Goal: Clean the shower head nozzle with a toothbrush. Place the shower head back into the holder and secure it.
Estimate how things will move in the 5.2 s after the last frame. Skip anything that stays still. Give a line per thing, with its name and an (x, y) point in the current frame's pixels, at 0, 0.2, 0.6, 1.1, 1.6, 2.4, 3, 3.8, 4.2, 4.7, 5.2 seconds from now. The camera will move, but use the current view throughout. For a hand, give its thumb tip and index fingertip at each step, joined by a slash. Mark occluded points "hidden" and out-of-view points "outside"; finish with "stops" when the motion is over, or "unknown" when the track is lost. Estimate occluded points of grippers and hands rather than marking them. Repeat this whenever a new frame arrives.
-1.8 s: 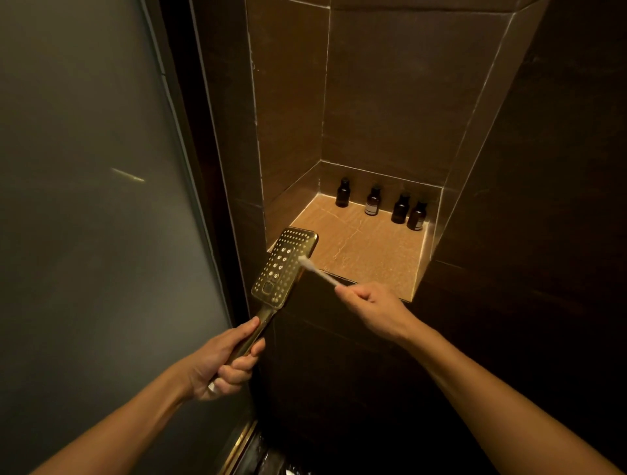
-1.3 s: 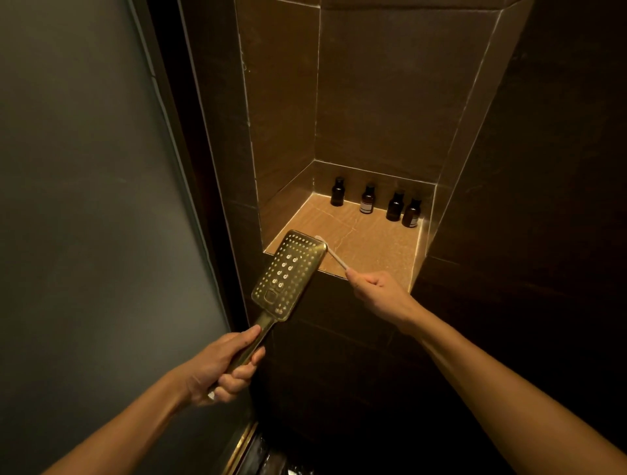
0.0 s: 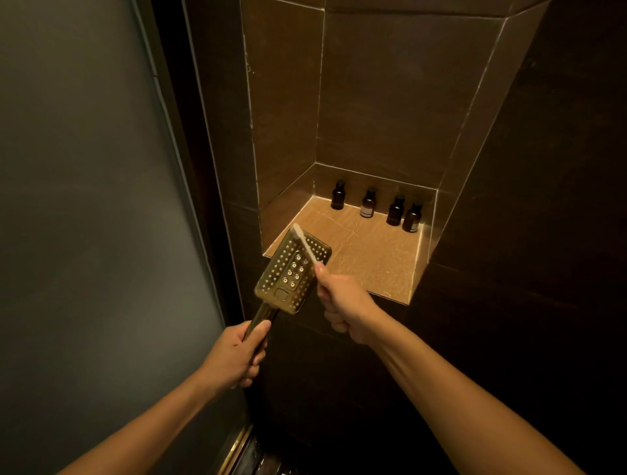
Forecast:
rectangular metal shower head: (286, 284) (281, 282) (275, 281) (275, 276) (274, 272) (274, 269) (280, 272) (495, 471) hidden hidden hidden
white toothbrush: (312, 255) (308, 247) (298, 259) (284, 278) (289, 283) (351, 260) (352, 264) (376, 308) hidden hidden hidden
left hand: (268, 322)/(263, 345) (263, 320)/(257, 343) (256, 319)/(250, 340) (255, 316)/(245, 338) (253, 310)/(247, 333) (273, 303)/(276, 327) (275, 306)/(280, 329) outside unknown
right hand: (316, 264)/(324, 297) (312, 259)/(317, 291) (304, 269)/(315, 301) (294, 286)/(307, 318) (300, 290)/(313, 324) (361, 268)/(361, 260) (360, 271)/(359, 262) outside unknown

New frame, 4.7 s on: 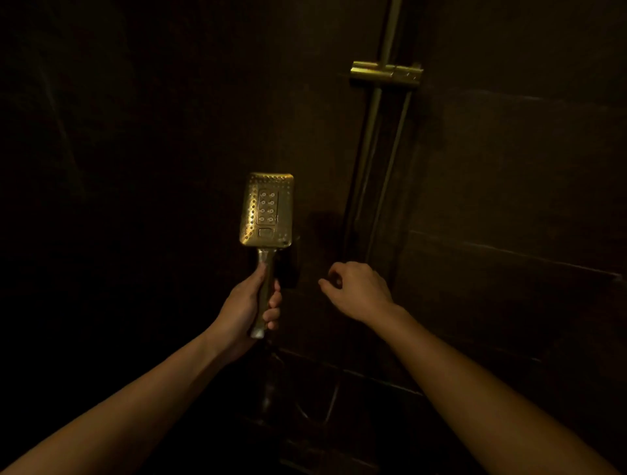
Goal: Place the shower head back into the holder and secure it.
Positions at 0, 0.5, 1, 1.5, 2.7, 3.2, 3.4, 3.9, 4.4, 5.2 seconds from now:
rectangular metal shower head: (266, 227) (316, 77) (344, 32) (341, 38) (343, 56) (340, 71) (328, 89) (235, 242) (196, 289) (197, 303)
flexible metal shower hose: (384, 191) (384, 191) (381, 164) (382, 162) (391, 163) (409, 186) (396, 201) (304, 325) (285, 348) hidden
left hand: (265, 262)/(279, 287) (314, 123)/(326, 148) (342, 81)/(353, 110) (335, 89)/(346, 118) (336, 102)/(344, 131) (333, 114)/(341, 144) (323, 130)/(332, 158) (240, 265)/(249, 290) (207, 304)/(220, 325) (213, 316)/(232, 325)
right hand: (319, 279)/(327, 276) (361, 141)/(369, 148) (397, 114)/(387, 120) (405, 110)/(393, 106) (417, 100)/(404, 102) (437, 110)/(415, 122) (429, 119)/(405, 137) (296, 267)/(294, 277) (266, 302)/(262, 311) (261, 296)/(268, 286)

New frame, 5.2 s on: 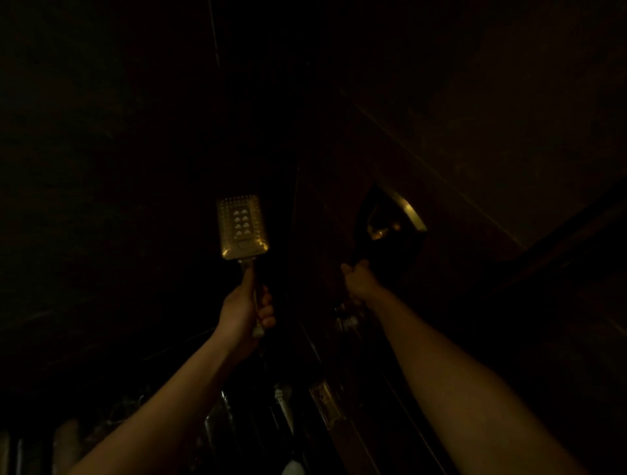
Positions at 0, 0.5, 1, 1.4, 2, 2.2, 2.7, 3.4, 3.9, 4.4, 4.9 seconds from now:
rectangular metal shower head: (244, 242) (234, 251) (234, 262) (232, 266) (206, 266) (206, 263) (211, 256) (191, 247) (207, 251) (208, 250) (217, 245)
flexible metal shower hose: hidden hidden hidden (301, 323) (275, 333) (272, 347) (280, 335) (277, 325) (269, 333) (290, 315) (284, 331)
left hand: (253, 265)/(266, 288) (241, 279)/(255, 299) (240, 290)/(252, 310) (236, 299)/(248, 312) (212, 300)/(225, 316) (212, 296)/(226, 311) (213, 290)/(227, 307) (204, 284)/(221, 294) (206, 292)/(221, 298) (203, 281)/(219, 299) (213, 274)/(226, 295)
right hand: (345, 265)/(364, 258) (343, 269)/(360, 264) (317, 281)/(313, 286) (266, 268)/(263, 278) (240, 258)/(241, 271) (222, 280)/(223, 296) (231, 261)/(232, 278) (233, 231)/(236, 250) (214, 250)/(217, 267) (249, 225)/(253, 245) (236, 255)/(240, 273)

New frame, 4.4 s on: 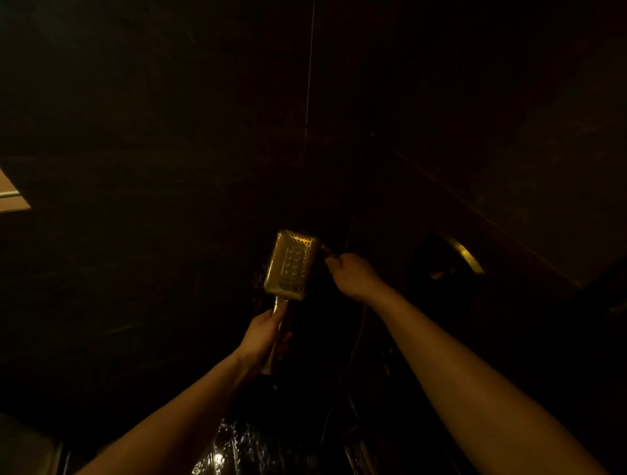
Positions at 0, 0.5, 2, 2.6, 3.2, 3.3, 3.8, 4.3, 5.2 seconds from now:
rectangular metal shower head: (289, 276) (298, 272) (373, 277) (377, 278) (372, 287) (369, 285) (376, 265) (490, 240) outside
flexible metal shower hose: (359, 338) (352, 352) (404, 275) hidden hidden hidden (370, 352) (461, 460) hidden
left hand: (284, 301)/(293, 320) (294, 296)/(301, 316) (372, 293)/(377, 317) (372, 296)/(378, 312) (364, 306)/(368, 325) (360, 305)/(362, 324) (362, 289)/(362, 314) (466, 291)/(471, 317) outside
right hand: (327, 257)/(329, 273) (314, 281)/(316, 296) (401, 282)/(401, 289) (397, 290)/(400, 289) (399, 294)/(398, 297) (401, 297)/(401, 297) (433, 297)/(427, 288) (585, 337)/(575, 322) unknown

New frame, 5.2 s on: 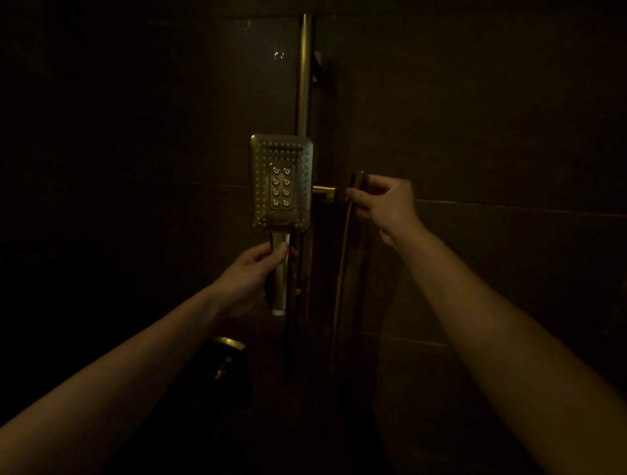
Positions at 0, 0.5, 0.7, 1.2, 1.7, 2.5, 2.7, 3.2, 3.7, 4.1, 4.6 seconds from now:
rectangular metal shower head: (281, 199) (276, 198) (269, 202) (276, 223) (274, 230) (316, 236) (334, 255) (332, 282) (361, 264) (386, 194) (409, 170)
flexible metal shower hose: (341, 274) (370, 229) (360, 229) (352, 246) (352, 254) (393, 412) (393, 412) (393, 412) (393, 412) (393, 412) (380, 297)
left hand: (288, 248)/(298, 257) (286, 244)/(297, 253) (279, 248)/(290, 257) (285, 267)/(296, 276) (282, 272)/(291, 282) (322, 280)/(330, 286) (340, 299)/(353, 303) (340, 331)/(355, 329) (337, 333)/(337, 342) (331, 231)/(322, 224) (337, 210)/(346, 218)
right hand: (346, 193)/(350, 180) (332, 165)/(338, 152) (322, 172)/(328, 157) (319, 186)/(324, 178) (320, 190)/(319, 185) (342, 250)/(352, 237) (357, 282)/(351, 270) (334, 323)/(332, 315) (350, 301)/(347, 287) (379, 229)/(377, 217) (399, 207)/(398, 195)

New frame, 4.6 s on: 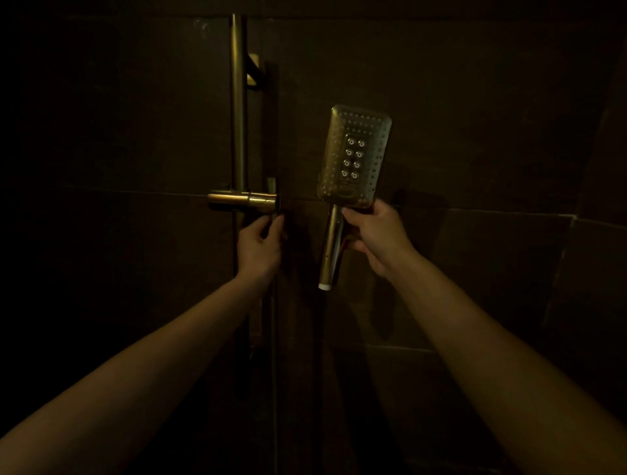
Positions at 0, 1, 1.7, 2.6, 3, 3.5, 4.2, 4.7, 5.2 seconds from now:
rectangular metal shower head: (350, 173) (395, 195) (413, 214) (393, 266) (372, 264) (385, 259) (390, 243) (372, 239) (364, 219)
flexible metal shower hose: (273, 318) (329, 380) (335, 431) outside outside (321, 474) outside (315, 464) (313, 429)
left hand: (281, 217)/(290, 224) (365, 306)/(373, 316) (361, 340)/(384, 348) (361, 395)/(373, 391) (363, 408)/(359, 392) (346, 396)/(350, 380) (361, 390)/(355, 389) (358, 383)/(349, 368) (347, 360)/(336, 346)
right hand: (342, 212)/(341, 199) (380, 218)/(381, 219) (364, 246)/(375, 251) (361, 313)/(363, 317) (349, 320)/(349, 325) (354, 313)/(351, 319) (355, 304)/(354, 306) (339, 303)/(340, 303) (334, 280)/(336, 279)

